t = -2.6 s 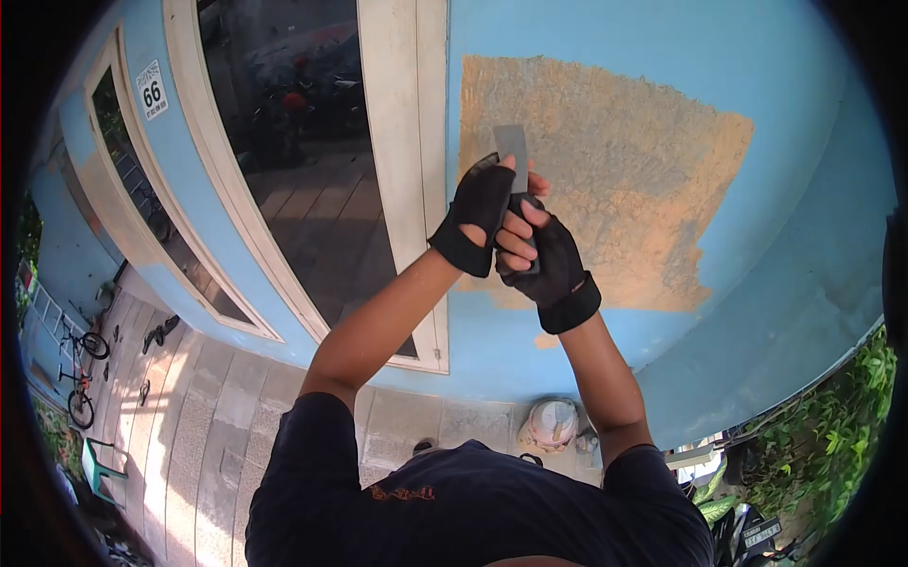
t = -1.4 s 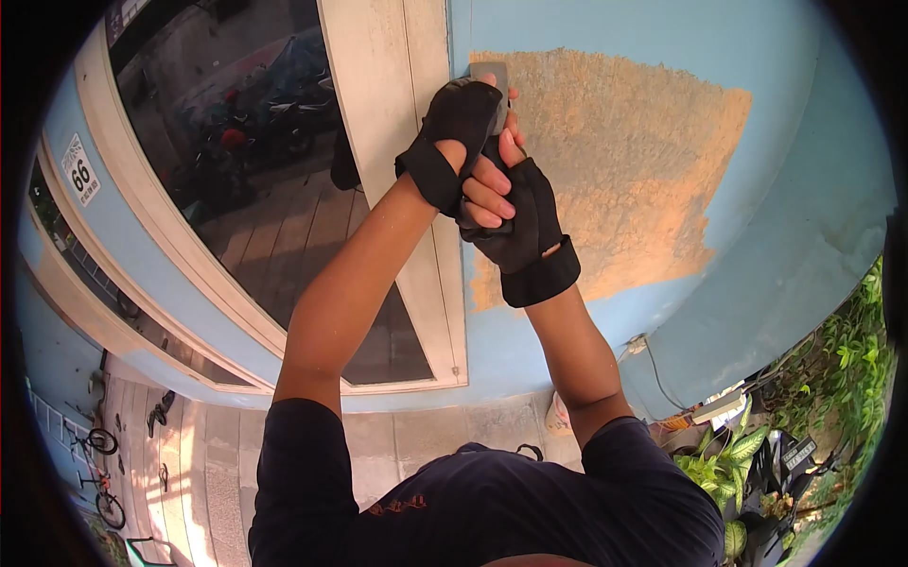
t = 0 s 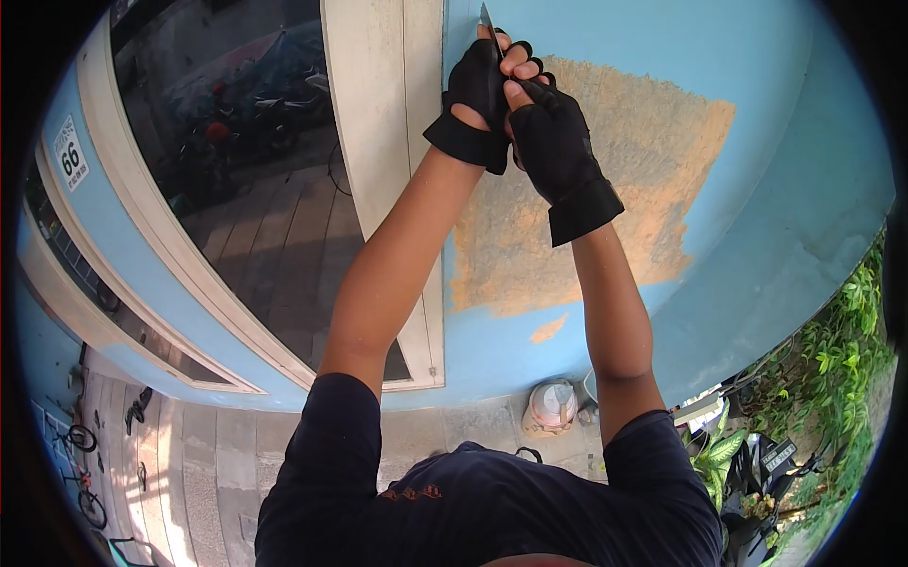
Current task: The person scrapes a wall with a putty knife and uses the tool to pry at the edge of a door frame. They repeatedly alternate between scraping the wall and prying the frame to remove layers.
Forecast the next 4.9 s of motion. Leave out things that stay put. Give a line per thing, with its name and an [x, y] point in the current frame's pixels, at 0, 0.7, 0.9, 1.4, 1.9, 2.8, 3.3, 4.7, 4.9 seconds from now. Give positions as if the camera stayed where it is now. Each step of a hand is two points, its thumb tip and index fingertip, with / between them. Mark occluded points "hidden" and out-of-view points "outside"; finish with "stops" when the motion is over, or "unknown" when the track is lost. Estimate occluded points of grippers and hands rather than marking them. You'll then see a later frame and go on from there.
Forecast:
putty knife with black handle: [508, 62] [524, 49] [522, 45] [535, 74] [620, 320] [573, 318] [590, 332] [567, 328] [562, 323]
left hand: [480, 28]/[500, 44] [474, 10]/[492, 27] [471, 7]/[492, 24] [493, 42]/[517, 54] [589, 328]/[591, 325] [601, 336]/[600, 327] [613, 342]/[607, 338] [537, 330]/[552, 332] [537, 339]/[556, 338]
right hand: [512, 84]/[507, 111] [525, 59]/[513, 67] [525, 59]/[518, 59] [544, 102]/[542, 87] [617, 323]/[607, 308] [680, 349]/[625, 334] [609, 365]/[609, 355] [546, 351]/[555, 327] [539, 346]/[551, 316]

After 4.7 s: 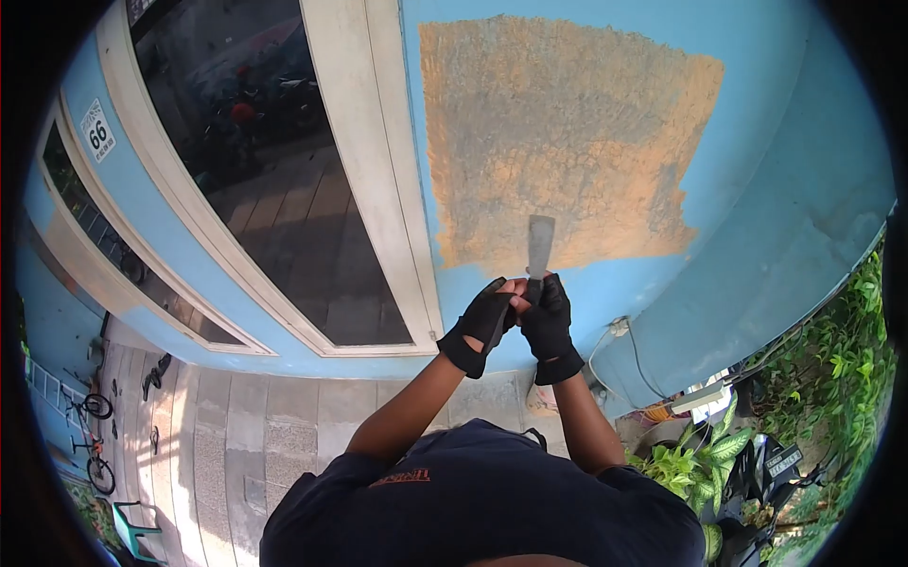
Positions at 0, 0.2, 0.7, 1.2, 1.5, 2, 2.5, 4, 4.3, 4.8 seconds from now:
putty knife with black handle: [536, 276] [532, 271] [495, 214] [455, 96] [448, 80] [447, 78] [444, 79] [437, 83] [437, 83] [437, 100]
left hand: [509, 279]/[526, 283] [504, 285]/[526, 287] [439, 221]/[456, 220] [432, 54]/[480, 67] [427, 36]/[461, 53] [445, 35]/[461, 49] [439, 39]/[453, 57] [440, 41]/[450, 61] [438, 42]/[450, 60] [441, 46]/[453, 69]
right hand: [513, 298]/[525, 275] [506, 292]/[522, 265] [495, 220]/[483, 206] [460, 95]/[454, 87] [462, 71]/[456, 58] [467, 67]/[463, 67] [458, 70]/[463, 65] [454, 72]/[455, 67] [454, 74]/[453, 58] [454, 84]/[454, 74]

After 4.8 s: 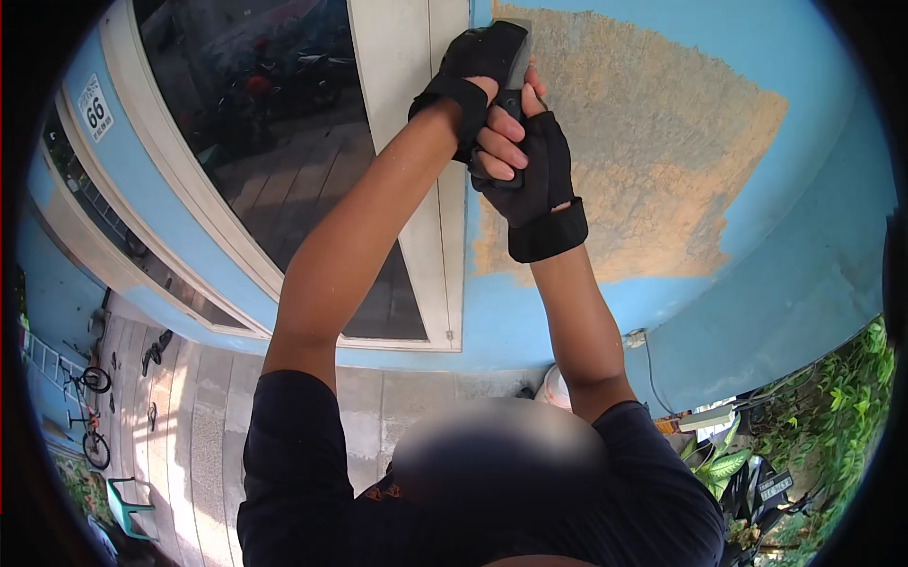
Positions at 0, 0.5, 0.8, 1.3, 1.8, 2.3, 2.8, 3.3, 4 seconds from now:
putty knife with black handle: [509, 99] [529, 90] [535, 68] [527, 84] [523, 66] [495, 268] [466, 301] [489, 305] [505, 325]
left hand: [520, 33]/[527, 63] [524, 32]/[543, 60] [531, 15]/[550, 41] [528, 24]/[543, 49] [525, 12]/[543, 40] [482, 201]/[512, 254] [416, 210]/[479, 262] [464, 276]/[511, 257] [496, 293]/[527, 302]
right hand: [534, 83]/[538, 73] [554, 79]/[558, 81] [560, 55]/[559, 59] [548, 66]/[554, 66] [549, 59]/[548, 32] [521, 285]/[510, 299] [487, 322]/[463, 316] [523, 325]/[495, 341] [534, 345]/[474, 300]

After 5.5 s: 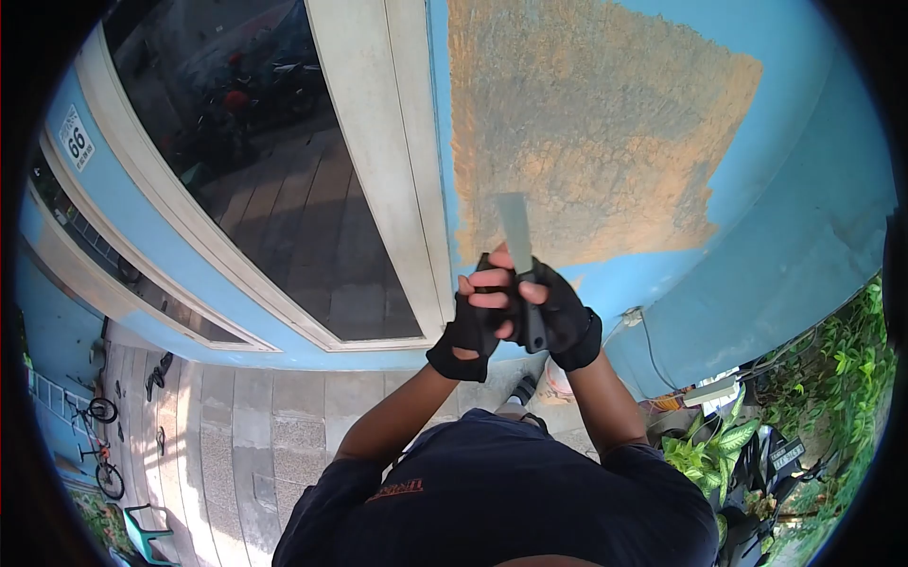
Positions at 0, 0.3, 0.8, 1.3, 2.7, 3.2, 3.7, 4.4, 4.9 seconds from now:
putty knife with black handle: [524, 271] [573, 229] [549, 255] [549, 233] [501, 66] [502, 77] [483, 53] [492, 77] [490, 62]
left hand: [428, 273]/[508, 253] [475, 251]/[500, 244] [514, 254]/[531, 256] [507, 232]/[526, 231] [475, 8]/[499, 21] [473, 15]/[492, 23] [455, 0]/[479, 10] [462, 11]/[486, 21] [462, 3]/[489, 15]
right hand: [523, 284]/[490, 255] [562, 232]/[559, 205] [523, 267]/[523, 236] [542, 230]/[523, 214] [521, 41]/[533, 42] [519, 52]/[510, 32] [504, 36]/[501, 23] [508, 53]/[504, 38] [510, 43]/[515, 36]

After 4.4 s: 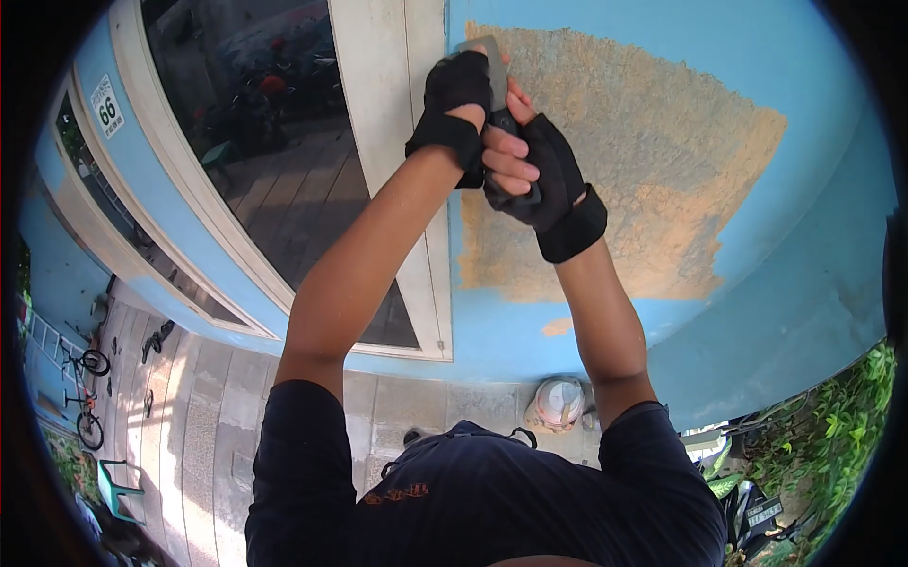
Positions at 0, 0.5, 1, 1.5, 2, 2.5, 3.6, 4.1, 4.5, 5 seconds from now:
putty knife with black handle: [499, 116] [499, 102] [507, 97] [506, 99] [505, 102] [501, 71] [505, 79] [505, 82] [498, 63] [503, 66]
left hand: [479, 45]/[504, 56] [479, 37]/[506, 50] [484, 35]/[508, 45] [488, 38]/[507, 46] [483, 32]/[503, 41] [479, 19]/[502, 34] [481, 13]/[503, 23] [481, 10]/[496, 17] outside/[495, 12] outside/[491, 14]
right hand: [517, 94]/[513, 80] [520, 84]/[523, 79] [524, 84]/[523, 64] [524, 77]/[526, 68] [522, 76]/[516, 62] [517, 54]/[522, 50] [521, 54]/[517, 53] [519, 49]/[520, 56] [518, 40]/[521, 48] [518, 40]/[536, 68]

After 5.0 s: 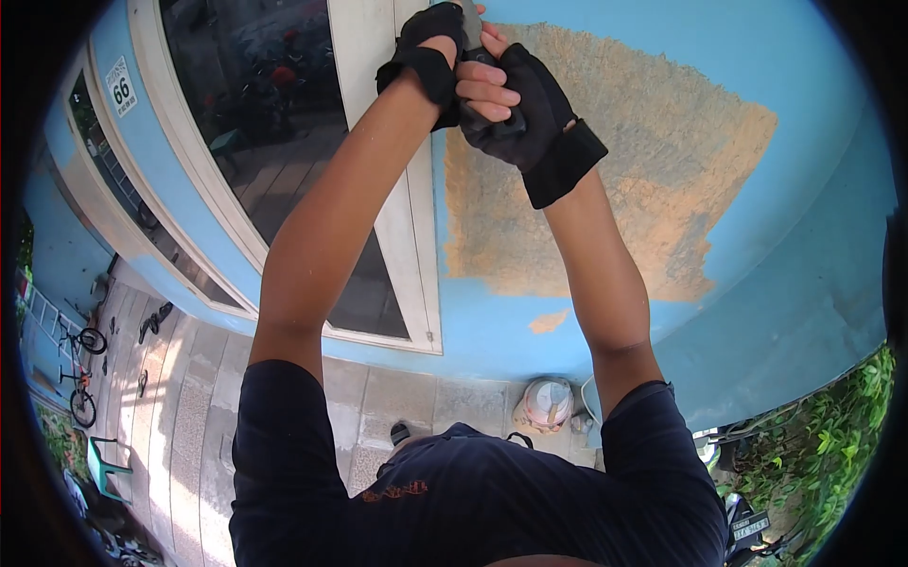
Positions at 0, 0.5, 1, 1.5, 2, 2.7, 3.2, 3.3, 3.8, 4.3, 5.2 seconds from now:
putty knife with black handle: [478, 57] [473, 34] [471, 32] [469, 42] [464, 44] [506, 289] [529, 296] [528, 301] [487, 268] [441, 238] [423, 251]
left hand: outside/[473, 11] outside outside outside/[466, 2] outside/[468, 13] [485, 293]/[499, 302] [504, 308]/[512, 323] [505, 314]/[512, 331] [424, 281]/[428, 285] [443, 206]/[464, 208] [442, 257]/[445, 258]
right hand: [488, 32]/[500, 55] [484, 17]/[487, 19] [484, 11]/[488, 17] [481, 17]/[491, 31] [476, 28]/[476, 30] [487, 316]/[500, 279] [500, 314]/[516, 279] [500, 319]/[517, 284] [475, 282]/[480, 269] [483, 254]/[456, 242] [516, 243]/[466, 229]

